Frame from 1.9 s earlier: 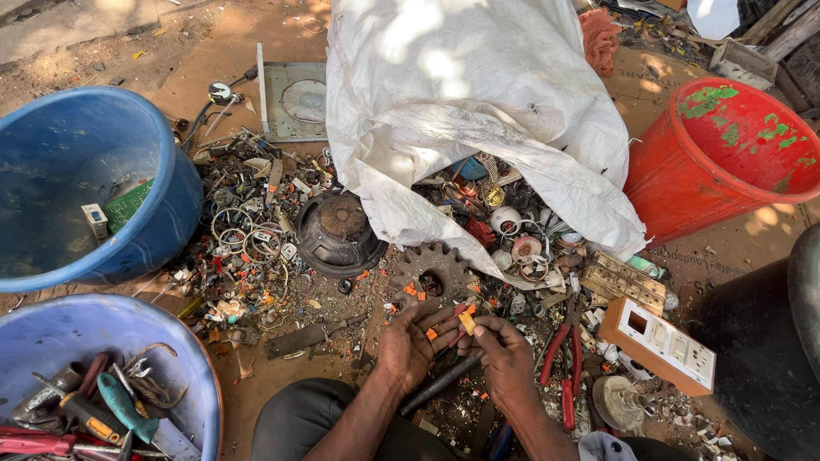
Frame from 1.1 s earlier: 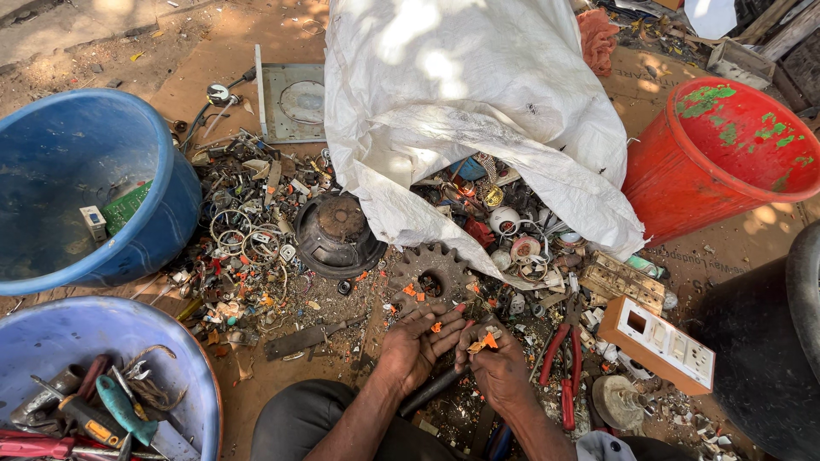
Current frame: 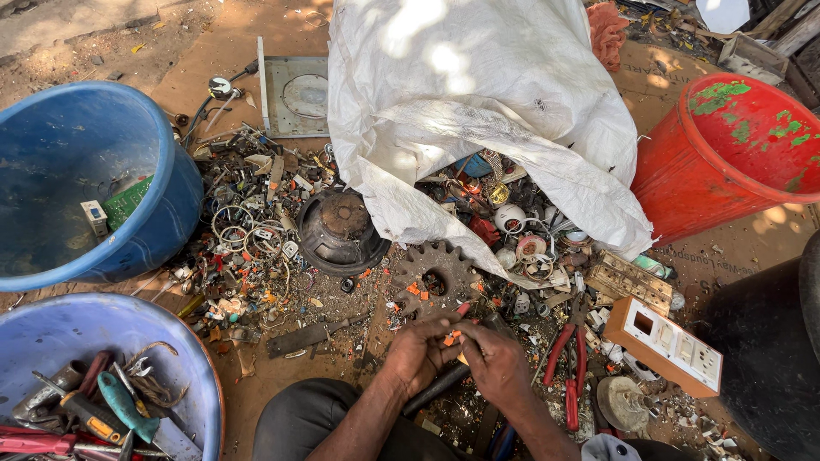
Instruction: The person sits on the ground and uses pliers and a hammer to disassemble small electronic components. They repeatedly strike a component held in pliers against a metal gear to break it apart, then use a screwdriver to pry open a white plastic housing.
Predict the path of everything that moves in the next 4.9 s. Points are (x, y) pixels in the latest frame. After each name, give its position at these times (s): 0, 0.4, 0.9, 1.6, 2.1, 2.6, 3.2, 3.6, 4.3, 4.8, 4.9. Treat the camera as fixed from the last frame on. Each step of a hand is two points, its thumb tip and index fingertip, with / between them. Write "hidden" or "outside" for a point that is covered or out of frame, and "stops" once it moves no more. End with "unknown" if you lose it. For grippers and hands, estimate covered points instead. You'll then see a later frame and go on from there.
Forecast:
metal hammer with dark handle: (447, 380) (447, 380) (447, 380) (447, 380) (447, 380) (447, 380) (447, 380) (447, 380) (496, 370) (471, 325) (445, 313)
small yellow electronic component: (461, 356) (471, 355) (466, 361) (455, 368) (453, 367) (455, 362) (468, 351) (454, 356) (413, 307) stops
orange plastic fragment: (415, 291) (415, 291) (415, 291) (413, 290) (412, 290) (440, 321) (480, 367) hidden hidden hidden hidden
left hand: (443, 320)/(459, 318) (440, 329)/(453, 312) (366, 312)/(373, 279) (411, 293)/(411, 281) (397, 288)/(411, 286) (440, 331)/(445, 333) (366, 312)/(370, 305) (445, 350)/(446, 346) (403, 309)/(401, 309) (401, 303)/(402, 307) (402, 302)/(403, 306)
right hand: (463, 340)/(457, 327) (471, 334)/(465, 326) (464, 341)/(460, 332) (452, 343)/(444, 350) (452, 343)/(444, 342) (452, 345)/(447, 337) (496, 354)/(468, 337) (480, 370)/(476, 338) (487, 367)/(486, 365) (458, 347)/(476, 316) (451, 355)/(463, 313)

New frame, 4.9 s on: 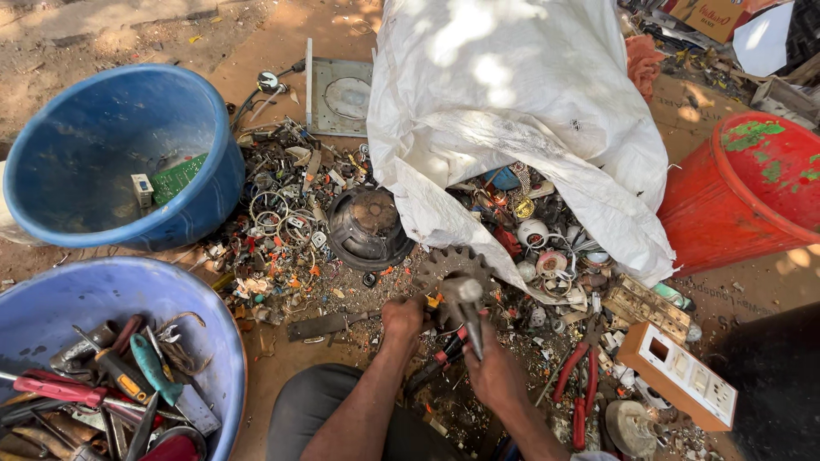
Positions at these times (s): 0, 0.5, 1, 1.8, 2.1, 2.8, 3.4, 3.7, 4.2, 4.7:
metal hammer with dark handle: (468, 311) (464, 307) (469, 314) (496, 307) (462, 316) (491, 311) (484, 313) (514, 332) (497, 316) (477, 313)
small yellow electronic component: (433, 301) (431, 302) (434, 309) (438, 305) (434, 308) (432, 311) (435, 318) (434, 313) (432, 310) (428, 305)
right hand: (470, 352)/(485, 314) (468, 342)/(479, 327) (474, 348)/(484, 332) (493, 345)/(504, 312) (468, 350)/(480, 332) (484, 349)/(493, 317) (482, 349)/(492, 323) (487, 342)/(491, 331) (485, 343)/(497, 320) (479, 349)/(484, 324)

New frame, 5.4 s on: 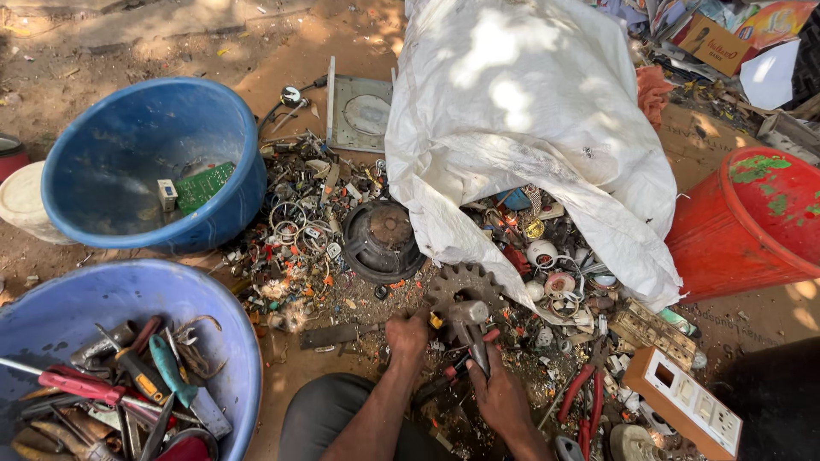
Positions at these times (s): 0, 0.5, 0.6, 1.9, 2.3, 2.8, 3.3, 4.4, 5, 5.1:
metal hammer with dark handle: (473, 329) (463, 337) (465, 336) (469, 324) (459, 333) (464, 345) (513, 339) (568, 329) (609, 356) (567, 376)
right hand: (472, 365)/(482, 347) (470, 370)/(480, 345) (470, 368)/(479, 342) (471, 361)/(476, 339) (471, 364)/(484, 335) (470, 364)/(481, 343) (495, 367)/(505, 349) (529, 361)/(536, 341) (542, 373)/(547, 356) (516, 373)/(515, 363)

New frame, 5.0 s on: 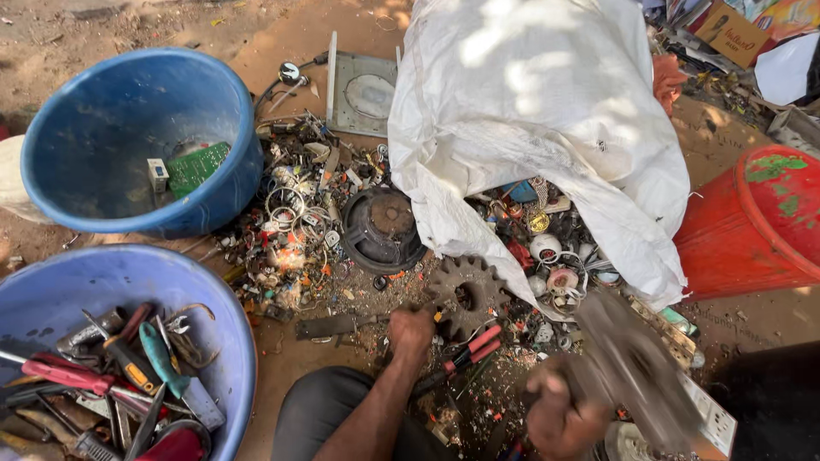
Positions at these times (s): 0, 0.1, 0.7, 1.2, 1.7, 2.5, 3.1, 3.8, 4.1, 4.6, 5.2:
metal hammer with dark handle: (621, 371) (575, 389) (590, 350) (460, 431) outside stops
small yellow electronic component: (438, 316) (438, 321) (439, 318) (444, 326) (480, 382) (470, 434) (399, 378) (418, 379) (459, 410) (428, 380) (436, 324)
left hand: (430, 311)/(420, 314) (431, 311)/(422, 315) (433, 310)/(427, 314) (439, 319)/(439, 320) (469, 374)/(467, 377) (467, 435)/(471, 431) (401, 362)/(412, 360) (417, 358)/(430, 354) (461, 393)/(471, 395) (430, 365)/(441, 362) (436, 334)/(441, 319)
right hand: (546, 381)/(552, 363) (520, 380)/(518, 368) (545, 378)/(560, 347) (443, 447)/(450, 441) (500, 386)/(501, 365) (475, 440)/(465, 419) (478, 378)/(470, 371) (461, 362)/(458, 353) (474, 397)/(464, 386) outside outside

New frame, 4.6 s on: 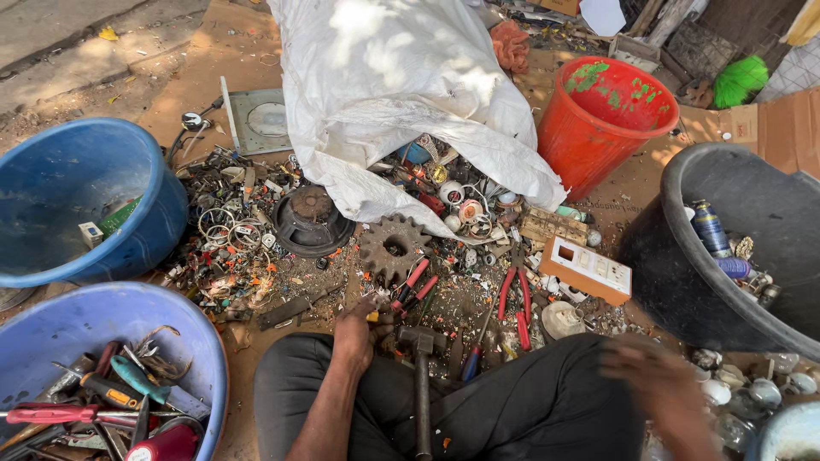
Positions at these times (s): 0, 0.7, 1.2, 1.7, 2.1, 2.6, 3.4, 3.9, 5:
metal hammer with dark handle: (422, 371) (422, 371) (436, 355) (446, 283) (403, 255) (383, 257) (397, 257) (395, 252) (415, 373)
small yellow electronic component: (373, 316) (370, 276) (365, 263) (365, 260) (366, 260) (369, 260) (364, 260) (365, 254) (399, 283)
left hand: (370, 303)/(380, 299) (372, 282)/(374, 271) (367, 270)/(365, 268) (367, 265)/(366, 266) (366, 263)/(363, 264) (368, 266)/(363, 269) (367, 268)/(363, 270) (366, 264)/(361, 267) (393, 290)/(392, 283)
right hand: (639, 366)/(627, 347) (541, 348)/(552, 331) (433, 364)/(443, 354) (445, 324)/(457, 299) (417, 287)/(424, 289) (406, 282)/(417, 280) (414, 286)/(419, 295) (408, 283)/(415, 292) (428, 322)/(432, 320)

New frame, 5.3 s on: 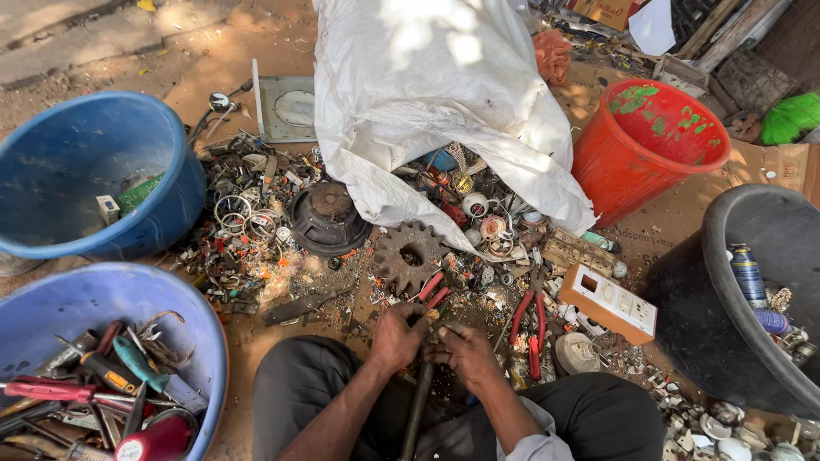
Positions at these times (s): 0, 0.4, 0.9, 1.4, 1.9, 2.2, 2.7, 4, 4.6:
metal hammer with dark handle: (423, 387) (423, 387) (423, 387) (423, 387) (423, 387) (423, 387) (423, 387) (433, 362) (448, 334)
small yellow electronic component: (432, 315) (415, 324) (427, 338) (423, 328) (418, 332) (416, 334) (419, 334) (381, 278) (378, 277)
left hand: (424, 321)/(422, 314) (415, 327)/(417, 327) (424, 341)/(431, 341) (419, 329)/(423, 328) (442, 348)/(446, 337) (422, 337)/(422, 328) (429, 341)/(427, 328) (392, 283)/(386, 275) (384, 277)/(375, 274)
right hand: (441, 332)/(431, 330) (437, 347)/(431, 341) (441, 350)/(430, 353) (446, 349)/(442, 340) (458, 331)/(451, 331) (448, 339)/(440, 330) (436, 346)/(434, 340) (413, 400)/(446, 359) (438, 371)/(451, 348)

